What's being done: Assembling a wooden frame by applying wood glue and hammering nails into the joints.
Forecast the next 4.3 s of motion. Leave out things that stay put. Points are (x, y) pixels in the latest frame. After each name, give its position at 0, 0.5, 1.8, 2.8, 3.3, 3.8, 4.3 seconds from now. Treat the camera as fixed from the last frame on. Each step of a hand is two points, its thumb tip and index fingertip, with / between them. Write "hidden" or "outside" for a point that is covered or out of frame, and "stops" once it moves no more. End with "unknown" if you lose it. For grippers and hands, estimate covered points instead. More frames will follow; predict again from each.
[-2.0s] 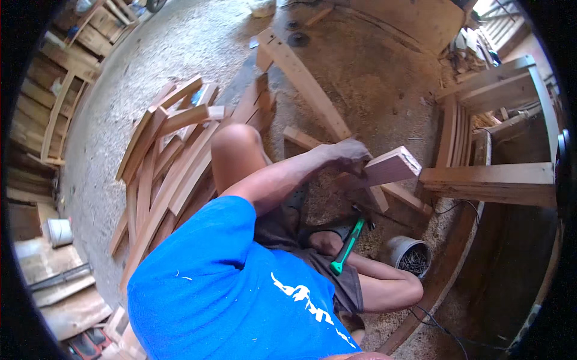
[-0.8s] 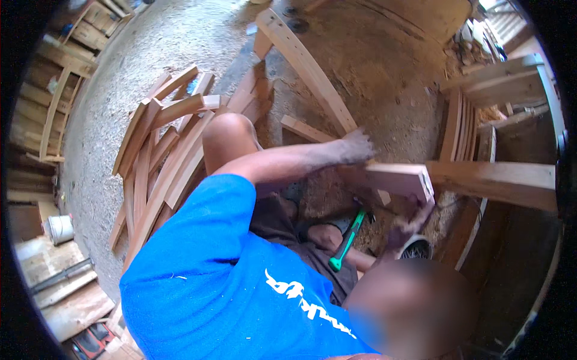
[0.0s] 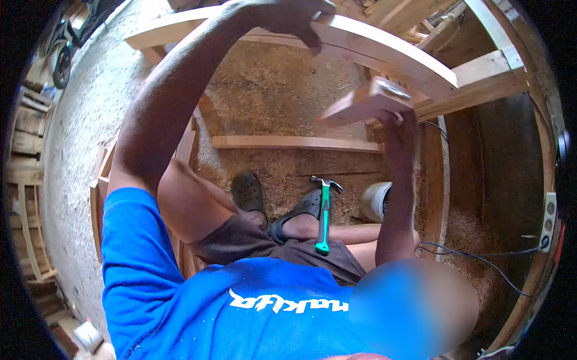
curved wooden beam with attached post: (293, 29) (313, 37) (304, 37) (244, 28) (243, 29) (239, 30) (233, 29)
left hand: (317, 54)/(319, 22) (336, 56)/(337, 29) (376, 79)/(370, 47) (376, 82)/(374, 53) (376, 81)/(375, 52) (376, 83)/(375, 54) (367, 70)/(367, 45)
right hand: (381, 116)/(391, 100) (382, 97)/(385, 84) (380, 97)/(381, 85) (417, 145)/(417, 139) (397, 197)/(396, 192) (398, 197)/(398, 192) (410, 197)/(411, 192)

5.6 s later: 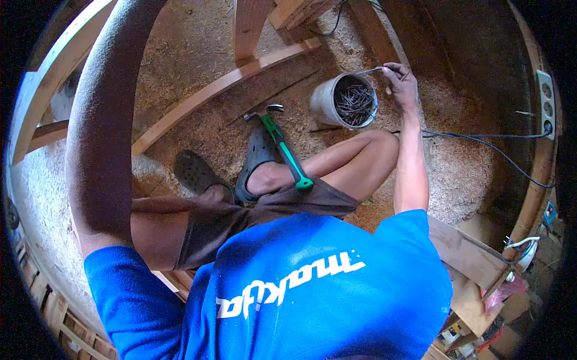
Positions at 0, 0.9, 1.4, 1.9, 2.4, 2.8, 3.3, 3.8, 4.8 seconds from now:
curved wooden beam with attached post: (56, 65) (54, 64) (91, 25) (118, 11) (117, 12) (117, 13) (112, 18) (116, 15) (100, 23)
steel nail: (368, 71) (371, 53) (373, 38) outside outside outside outside outside outside
right hand: (385, 69)/(385, 65) (352, 86)/(351, 79) (386, 27)/(384, 20) unknown

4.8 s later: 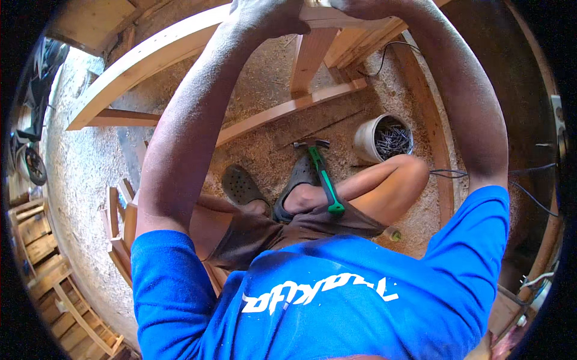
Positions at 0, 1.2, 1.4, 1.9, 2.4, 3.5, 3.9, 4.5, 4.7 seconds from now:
curved wooden beam with attached post: (185, 38) (196, 37) (194, 37) (189, 37) (193, 37) (205, 40) stops
green-handled claw hammer: (323, 176) (527, 77) (412, 34) hidden hidden (413, 24) hidden (493, 53) (427, 104)
left hand: (301, 26)/(290, 0) (301, 30)/(289, 4) (305, 29)/(293, 1) (304, 29)/(293, 2) (302, 31)/(292, 7) (306, 38)/(288, 10) (312, 39)/(292, 8) (311, 42)/(292, 10) (313, 41)/(291, 12)
right hand: (338, 4)/(340, 2) (496, 60)/(495, 39) (430, 46)/(422, 16) unknown

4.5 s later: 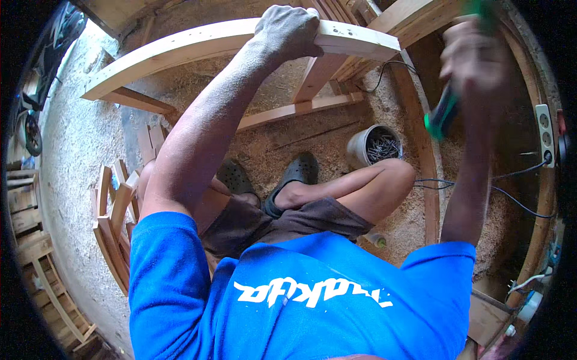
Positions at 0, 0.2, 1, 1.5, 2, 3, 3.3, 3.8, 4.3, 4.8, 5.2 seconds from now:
curved wooden beam with attached post: (225, 38) (225, 39) (240, 90) (233, 177) (216, 123) (268, 130) stops
short wooden post: (317, 77) (317, 77) (321, 101) (333, 79) (406, 54) (378, 80) stops
green-handled claw hammer: (464, 63) (409, 106) (316, 178) stops
white glue bottle with green nozzle: (376, 239) (376, 239) (376, 239) (376, 239) (376, 239) (376, 239) (376, 239) (400, 223) (465, 168) (28, 185) (53, 121)
left hand: (318, 52)/(306, 23) (320, 51)/(306, 25) (73, 128)/(82, 136) (64, 173)/(71, 158) (66, 162)/(63, 153) (107, 144)/(98, 127) (133, 131)/(123, 114) (139, 139)/(116, 118) (114, 138)/(117, 129) (111, 149)/(119, 131) (100, 154)/(125, 126)
right hand: (438, 33)/(437, 23) (409, 104)/(407, 76) (343, 107)/(323, 114) (352, 90)/(346, 65) (413, 62)/(418, 43) (424, 72)/(429, 55) (414, 198)/(419, 189) (372, 205)/(382, 202) (479, 152)/(468, 126) (93, 2)/(61, 33) unknown

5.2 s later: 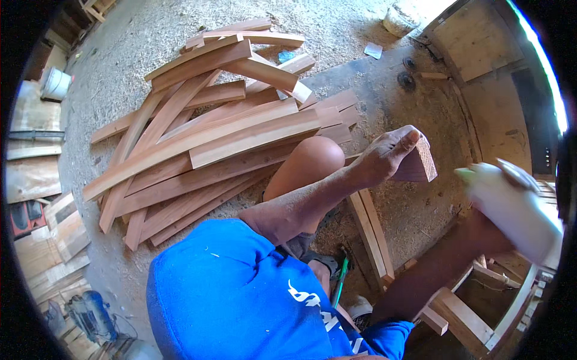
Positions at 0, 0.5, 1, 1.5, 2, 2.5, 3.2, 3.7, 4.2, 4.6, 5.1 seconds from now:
curved wooden beam: (379, 230) (379, 230) (379, 230) (379, 230) (379, 230) (379, 230) (379, 230) (379, 230) (375, 222) (377, 217) (389, 223)
white glue bottle with green nozzle: (512, 211) (494, 180) (485, 180) (491, 201) (476, 349) (456, 353) (452, 354) outside (272, 321) (274, 320) (278, 323)
left hand: (414, 132)/(421, 149) (403, 125)/(417, 147) (405, 123)/(416, 144) (398, 120)/(414, 137) (389, 147)/(394, 122) (383, 132)/(382, 106) (379, 127)/(380, 99) (399, 224)/(413, 197) (368, 206)/(372, 190) (369, 201)/(376, 186) (381, 209)/(386, 191)
right hand: (547, 247)/(552, 208) (517, 193)/(498, 148) (509, 189)/(491, 162) (506, 215)/(493, 178) (472, 359)/(480, 342) (455, 355)/(458, 345) (451, 358)/(458, 348) outside (267, 314)/(267, 317) (264, 317)/(266, 321) (271, 315)/(275, 320)

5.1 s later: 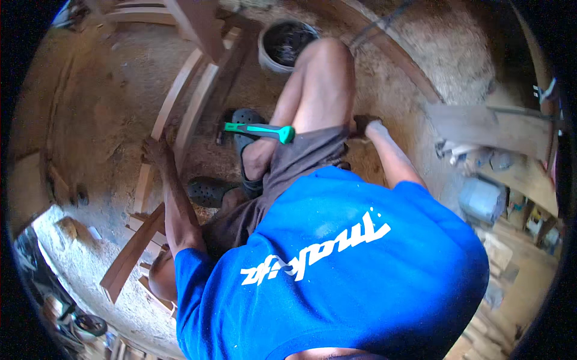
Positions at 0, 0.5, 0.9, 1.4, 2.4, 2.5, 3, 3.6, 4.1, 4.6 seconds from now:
curved wooden beam: (166, 110) (119, 86) (42, 114) outside (63, 218) (66, 218) (70, 220) (70, 218) (73, 246) (76, 206)
left hand: (163, 130)/(149, 137) (126, 122)/(112, 136) (76, 146)/(72, 163) (166, 130)/(135, 132) (105, 276)/(99, 275) (103, 274)/(99, 272) (102, 274)/(98, 272) (103, 279)/(99, 277) (100, 279)/(90, 278) (112, 270)/(107, 265)
right hand: (350, 140)/(357, 124) (365, 137)/(368, 127) (371, 117)/(376, 106) unknown

